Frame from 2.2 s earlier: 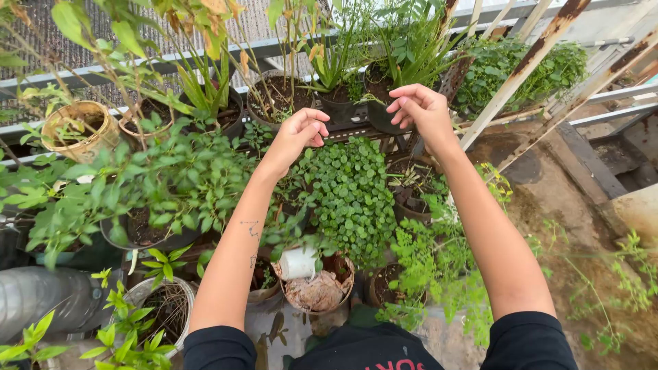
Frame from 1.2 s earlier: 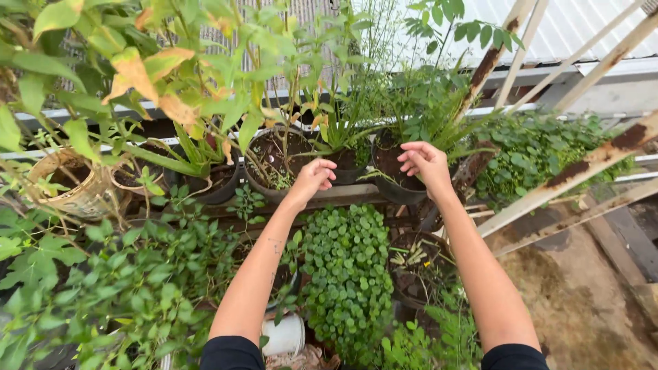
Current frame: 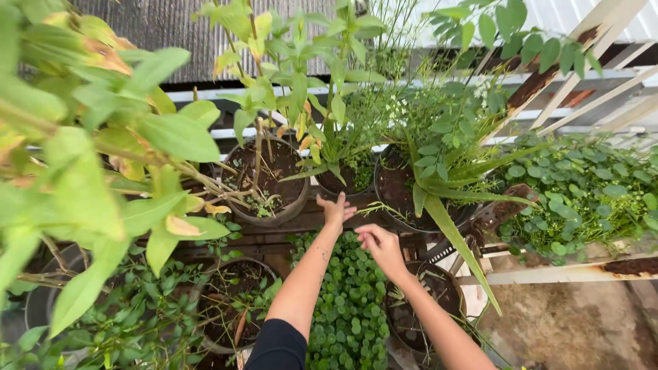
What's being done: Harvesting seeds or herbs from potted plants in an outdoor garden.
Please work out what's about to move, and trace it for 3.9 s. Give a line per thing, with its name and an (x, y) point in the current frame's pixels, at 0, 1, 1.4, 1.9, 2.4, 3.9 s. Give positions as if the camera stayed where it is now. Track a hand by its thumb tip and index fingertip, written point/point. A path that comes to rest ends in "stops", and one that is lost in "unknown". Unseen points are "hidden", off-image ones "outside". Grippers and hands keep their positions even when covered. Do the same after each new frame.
left hand: (343, 191)/(318, 193) (327, 194)/(312, 184) (321, 192)/(309, 178) (314, 192)/(304, 177) (320, 189)/(305, 175) (332, 195)/(330, 192)

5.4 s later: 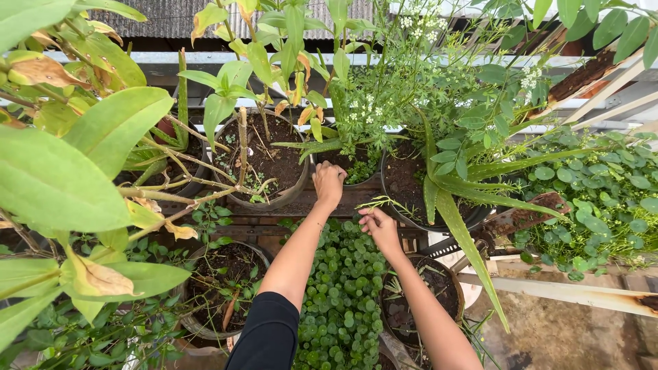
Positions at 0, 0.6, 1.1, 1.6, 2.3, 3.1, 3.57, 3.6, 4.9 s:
small bunch of plucked seedlings: hidden hidden hidden hidden (354, 299) (300, 305) (284, 294) (284, 293) (282, 289)
left hand: (343, 175)/(344, 174) (344, 175)/(343, 175) (344, 224)/(342, 221) (360, 278)/(355, 270) (300, 274)/(326, 250) (287, 277)/(300, 253) (272, 268)/(284, 244) stops
right hand: (367, 217)/(359, 211) (365, 221)/(358, 215) (365, 222)/(355, 215) (372, 239)/(344, 227) (369, 266)/(341, 244) (322, 290)/(315, 270) (350, 196)/(345, 185) (347, 195)/(342, 184) (347, 193)/(326, 186)

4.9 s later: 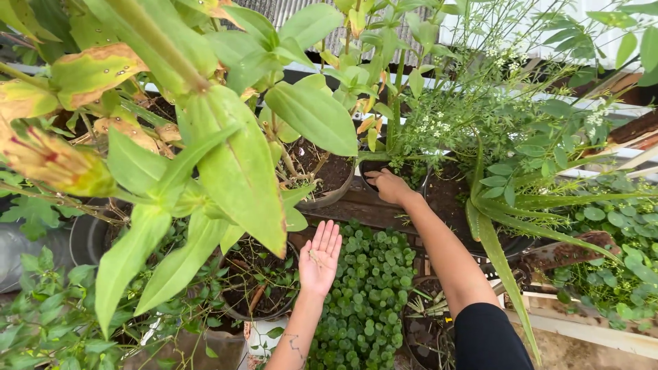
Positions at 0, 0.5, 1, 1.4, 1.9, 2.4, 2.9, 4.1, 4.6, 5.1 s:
small bunch of plucked seedlings: (317, 262) (317, 263) (315, 265) (315, 266) (321, 261) (318, 296) (311, 310) (296, 264) (298, 262) (308, 258)
left hand: (310, 239)/(323, 221) (309, 240)/(323, 222) (308, 244)/(322, 225) (308, 244)/(321, 225) (314, 237)/(330, 216) (314, 267)/(343, 245) (309, 281)/(335, 263) (288, 241)/(304, 219) (290, 239)/(304, 217) (303, 237)/(318, 217)
right hand: (386, 189)/(366, 180) (387, 189)/(368, 179) (396, 191)/(374, 179) (399, 199)/(381, 186) (387, 231)/(364, 208) (352, 342)/(322, 321) (353, 343)/(336, 324) (397, 188)/(395, 180) (391, 187)/(396, 180) (402, 183)/(402, 185)

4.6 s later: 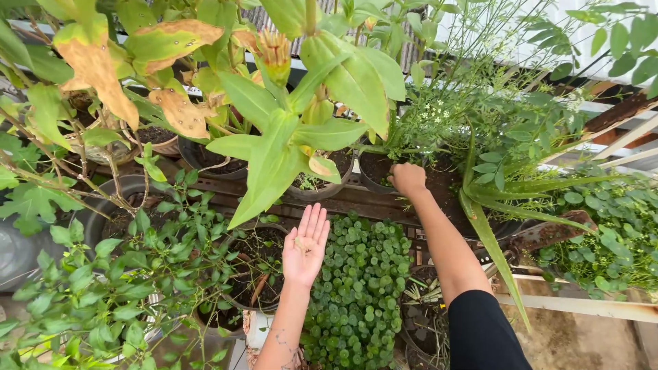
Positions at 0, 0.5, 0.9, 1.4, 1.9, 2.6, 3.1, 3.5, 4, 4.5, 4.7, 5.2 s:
small bunch of plucked seedlings: (304, 248) (314, 245) (314, 246) (315, 246) (317, 246) (316, 245) (315, 248) (315, 248) (319, 252) (327, 265) (330, 282) (331, 308)
left hand: (296, 226)/(309, 205) (308, 224)/(322, 205) (308, 226)/(322, 206) (308, 226)/(322, 207) (311, 227)/(324, 207) (310, 226)/(324, 205) (309, 228)/(323, 208) (309, 229)/(324, 209) (313, 230)/(330, 210) (327, 241)/(354, 226) (331, 253)/(361, 241) (332, 274)/(358, 277)
right hand: (388, 179)/(391, 173) (398, 176)/(397, 177) (398, 177)/(395, 179) (398, 175)/(396, 177) (392, 171)/(393, 172) (396, 170)/(397, 173) (397, 172)/(399, 174) (396, 177)/(397, 178) (401, 174)/(404, 173) (382, 258)/(383, 251) (360, 302)/(360, 292) (339, 330)/(335, 325)

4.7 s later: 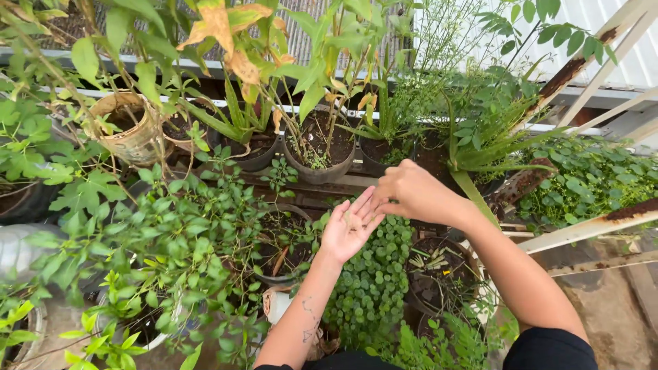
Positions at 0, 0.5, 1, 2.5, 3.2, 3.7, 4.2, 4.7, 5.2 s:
small bunch of plucked seedlings: (351, 224) (353, 245) (353, 251) (339, 216) (336, 218) (342, 217) (345, 221) stops
left hand: (349, 200)/(373, 187) (351, 218)/(373, 215) (350, 226)/(368, 223) (334, 197)/(349, 182) (330, 202)/(344, 187) (336, 201)/(349, 186) (339, 203)/(352, 190) stops
right hand: (379, 215)/(378, 208) (364, 245)/(360, 243) (362, 251)/(354, 242) (397, 151)/(400, 155) (387, 156)/(384, 151) (387, 160)/(386, 157) (389, 160)/(389, 160) (389, 156)/(390, 160) (388, 152)/(389, 153)

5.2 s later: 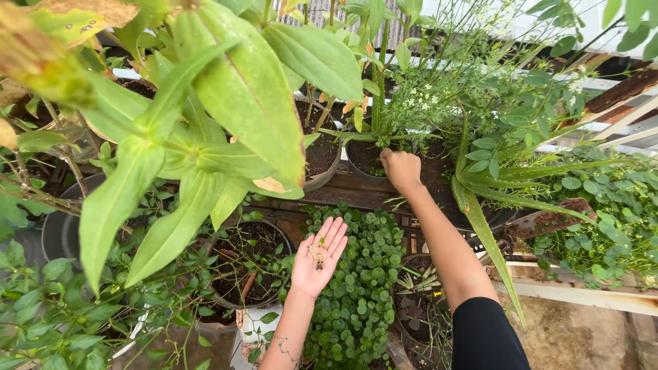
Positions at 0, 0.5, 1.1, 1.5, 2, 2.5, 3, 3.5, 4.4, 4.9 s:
small bunch of plucked seedlings: (319, 256) (316, 255) (316, 257) (319, 274) (315, 306) (304, 346) (301, 338) (289, 313) (308, 239) (306, 237)
left hand: (313, 235)/(331, 218) (311, 235)/(330, 216) (312, 237)/(332, 218) (316, 249)/(341, 231) (314, 279)/(338, 268) (305, 311)/(321, 324) (301, 313)/(332, 304) (288, 289)/(315, 274) (306, 218)/(326, 200) (304, 216)/(323, 200)
right hand: (382, 158)/(383, 159) (384, 160)/(382, 160) (380, 176)/(381, 173) (368, 246)/(369, 237) (322, 342)/(319, 332) outside outside/(304, 369) (367, 317)/(364, 298) (396, 178)/(393, 175) (385, 169)/(379, 165)

